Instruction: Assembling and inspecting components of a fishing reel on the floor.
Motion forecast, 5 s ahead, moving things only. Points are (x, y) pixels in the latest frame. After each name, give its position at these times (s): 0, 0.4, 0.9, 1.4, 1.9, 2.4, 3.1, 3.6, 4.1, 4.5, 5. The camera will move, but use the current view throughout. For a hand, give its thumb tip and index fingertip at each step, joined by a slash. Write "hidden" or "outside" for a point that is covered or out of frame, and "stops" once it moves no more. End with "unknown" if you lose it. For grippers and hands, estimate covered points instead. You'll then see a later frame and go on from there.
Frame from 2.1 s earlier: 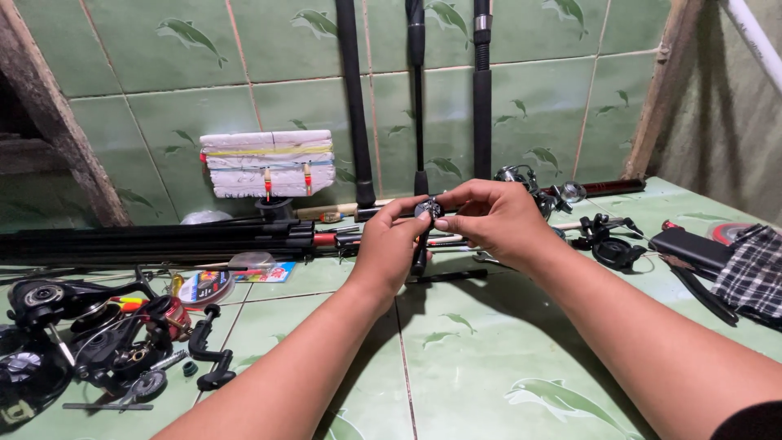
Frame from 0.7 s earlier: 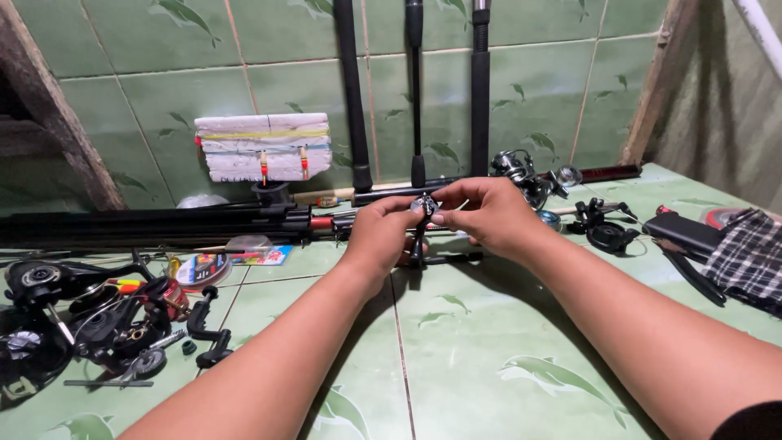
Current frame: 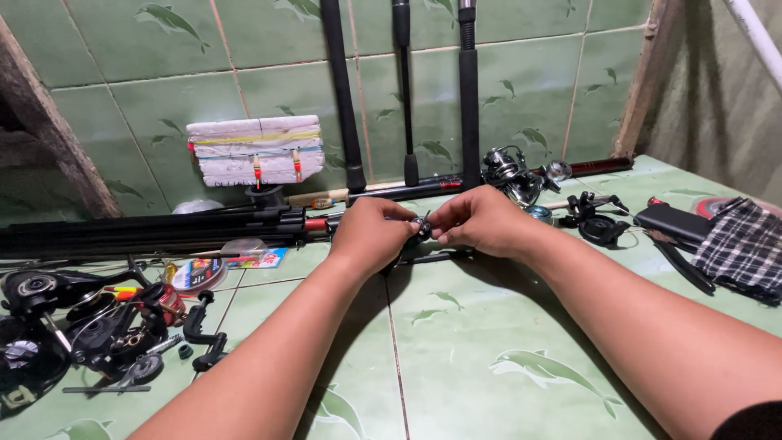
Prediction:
black fishing reel body: (417, 231) (428, 236) (429, 234) hidden hidden hidden (422, 245) (435, 237) (418, 207) (427, 206) (425, 205)
tiny silver reel part: hidden hidden hidden hidden hidden hidden (479, 205) (449, 215) (443, 198) stops
left hand: (412, 230)/(413, 218) (425, 235)/(421, 227) (417, 220)/(412, 218) (510, 188)/(524, 190) (521, 212)/(532, 208) (493, 204)/(503, 200) (423, 215)/(431, 212) (435, 246)/(429, 231) (426, 207)/(416, 192) (432, 211)/(425, 196) (431, 209)/(424, 195)
right hand: (440, 245)/(428, 227) (464, 233)/(452, 214) (556, 180)/(542, 169) (622, 196)/(616, 182) (558, 213)/(548, 203) (544, 224)/(538, 227) (481, 209)/(481, 209) (456, 220)/(450, 213) (446, 192)/(452, 176) (446, 194)/(451, 179) (440, 195)/(447, 180)

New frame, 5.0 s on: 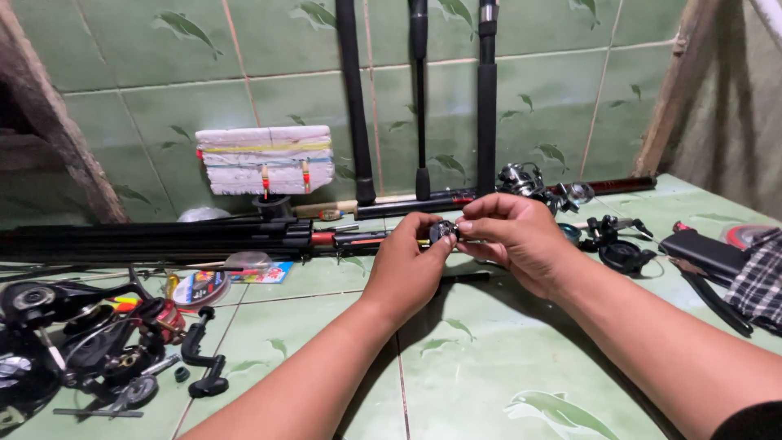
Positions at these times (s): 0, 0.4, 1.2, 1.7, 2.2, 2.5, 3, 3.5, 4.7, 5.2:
black fishing reel body: (441, 235) (440, 237) (440, 242) (440, 240) (427, 239) (425, 241) (425, 239) (427, 238) (418, 224) (419, 224)
black metal tweezers: (464, 277) (464, 277) (464, 277) (464, 277) (449, 283) (467, 283) (464, 217) (462, 218) (453, 222) (449, 222)
left hand: (448, 240)/(440, 224) (446, 244)/(438, 225) (451, 241)/(450, 216) (449, 240)/(454, 226) (430, 226)/(431, 212) (422, 225)/(422, 211) (431, 228)/(433, 213) (433, 228)/(436, 211) (435, 229)/(431, 200) (435, 232)/(433, 204)
right hand: (457, 226)/(465, 210) (457, 232)/(465, 216) (455, 234)/(462, 216) (456, 231)/(463, 214) (455, 294)/(453, 284) (469, 280)/(469, 276) (482, 227)/(469, 221) (479, 225)/(463, 219) (471, 230)/(466, 227) (468, 228)/(462, 230)

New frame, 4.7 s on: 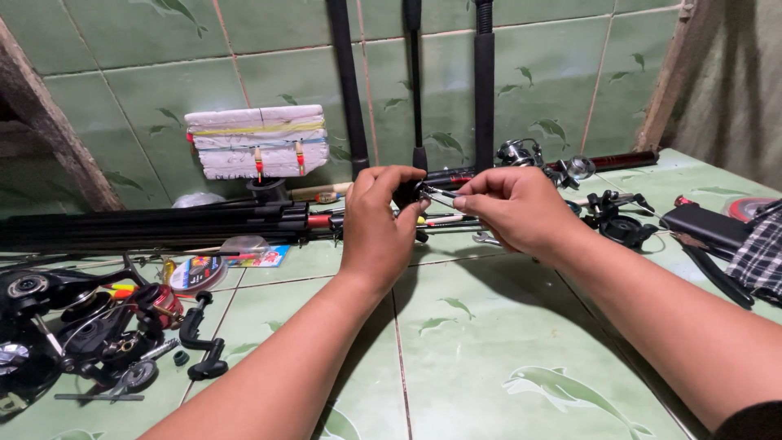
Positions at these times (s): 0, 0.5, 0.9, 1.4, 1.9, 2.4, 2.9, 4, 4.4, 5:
black metal tweezers: (448, 197) (444, 197) (445, 200) (445, 198) (451, 198) (462, 202) (454, 201) (432, 196) (437, 199) (441, 200)
right hand: (467, 204)/(461, 201) (463, 202)/(457, 204) (462, 208)/(460, 203) (460, 210)/(457, 201) (465, 212)/(456, 204) (457, 221)/(455, 199) (453, 216)/(455, 198) (449, 200)/(437, 203) (450, 211)/(447, 199) (450, 217)/(448, 200)

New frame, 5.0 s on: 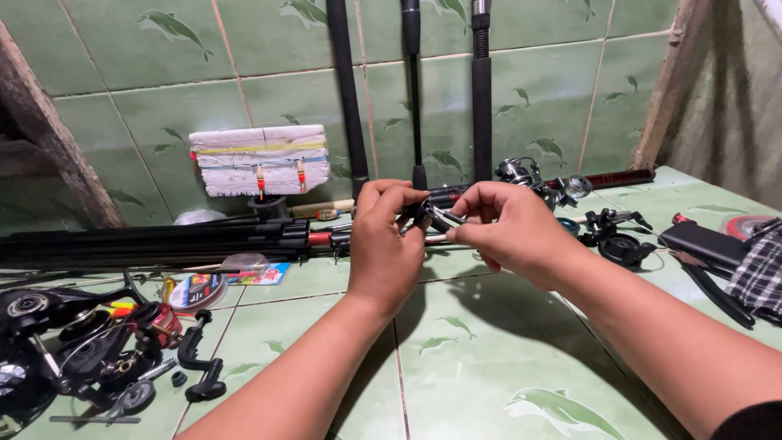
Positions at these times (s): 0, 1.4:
black fishing reel body: (415, 215) (367, 203)
left hand: (426, 219)/(426, 195) (385, 209)/(353, 187)
right hand: (455, 236)/(454, 219) (428, 271)/(430, 252)

